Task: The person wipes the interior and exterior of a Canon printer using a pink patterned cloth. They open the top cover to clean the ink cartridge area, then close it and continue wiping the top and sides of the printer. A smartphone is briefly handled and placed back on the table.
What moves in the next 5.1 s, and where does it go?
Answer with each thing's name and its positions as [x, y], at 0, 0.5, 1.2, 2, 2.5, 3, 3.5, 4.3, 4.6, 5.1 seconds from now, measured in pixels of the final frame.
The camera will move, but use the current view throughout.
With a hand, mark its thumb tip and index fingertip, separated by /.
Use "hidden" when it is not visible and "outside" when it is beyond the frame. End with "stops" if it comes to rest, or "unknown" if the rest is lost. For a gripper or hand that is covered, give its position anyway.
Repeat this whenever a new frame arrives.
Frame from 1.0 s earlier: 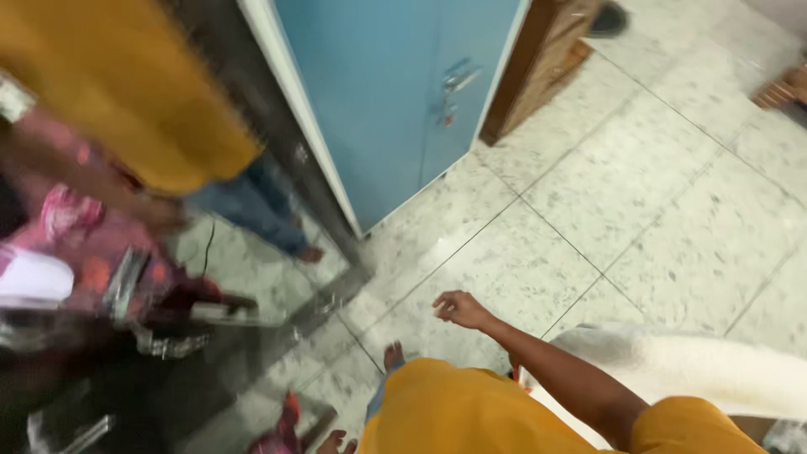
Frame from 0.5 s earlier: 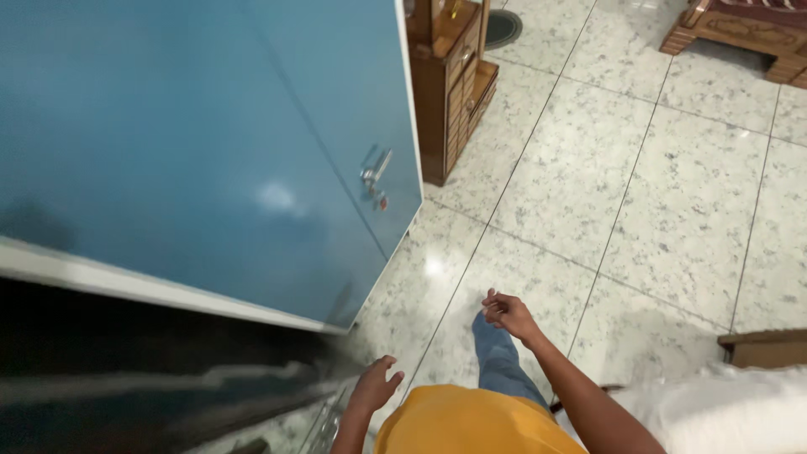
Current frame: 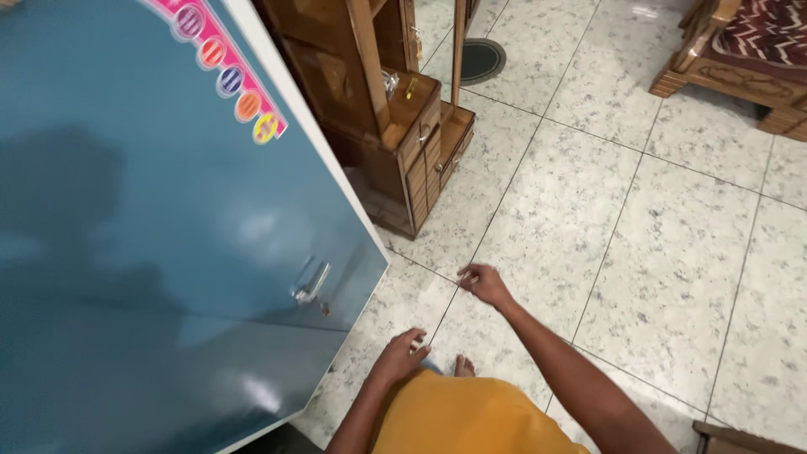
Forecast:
small bottle in a clear plastic bag: [388, 86] [388, 86] [404, 228] [375, 300] [303, 211] [271, 269] [293, 445] outside outside outside
slim white packet: hidden [425, 151] [425, 151] [355, 130] [318, 141] [287, 149] [218, 368] [163, 421] stops
left hand: [427, 349]/[422, 335] [451, 336]/[448, 325] [431, 265]/[409, 262] [406, 291]/[386, 300] [307, 196]/[298, 212] [272, 264]/[260, 278] [284, 441]/[280, 453] outside outside outside
right hand: [457, 281]/[458, 275] [417, 225]/[418, 221] [407, 252]/[407, 231] [358, 129]/[359, 119] [309, 109]/[301, 99] [301, 148]/[285, 153] [226, 367]/[210, 373] outside outside outside

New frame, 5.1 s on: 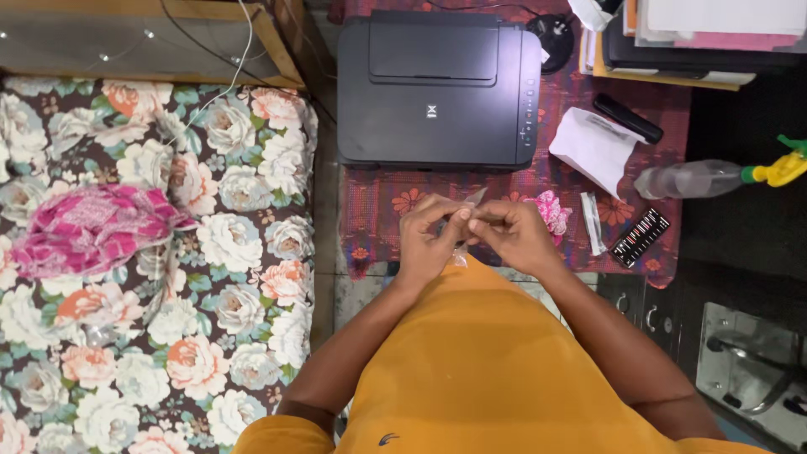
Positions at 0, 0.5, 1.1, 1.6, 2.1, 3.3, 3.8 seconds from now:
small bottle in a clear plastic bag: [463, 227] [454, 233] [444, 227] [470, 243] [485, 246] [481, 248] [451, 235]
left hand: [467, 212]/[468, 206] [448, 185]/[451, 201] [435, 198]/[444, 208] [466, 219]/[472, 223] [482, 223]/[490, 229] [462, 211]/[476, 210] [480, 214]/[477, 215]
right hand: [473, 222]/[467, 219] [449, 211]/[451, 216] [473, 234]/[465, 223] [484, 230]/[487, 220] [500, 241]/[507, 232] [515, 216]/[513, 218] [487, 233]/[495, 222]

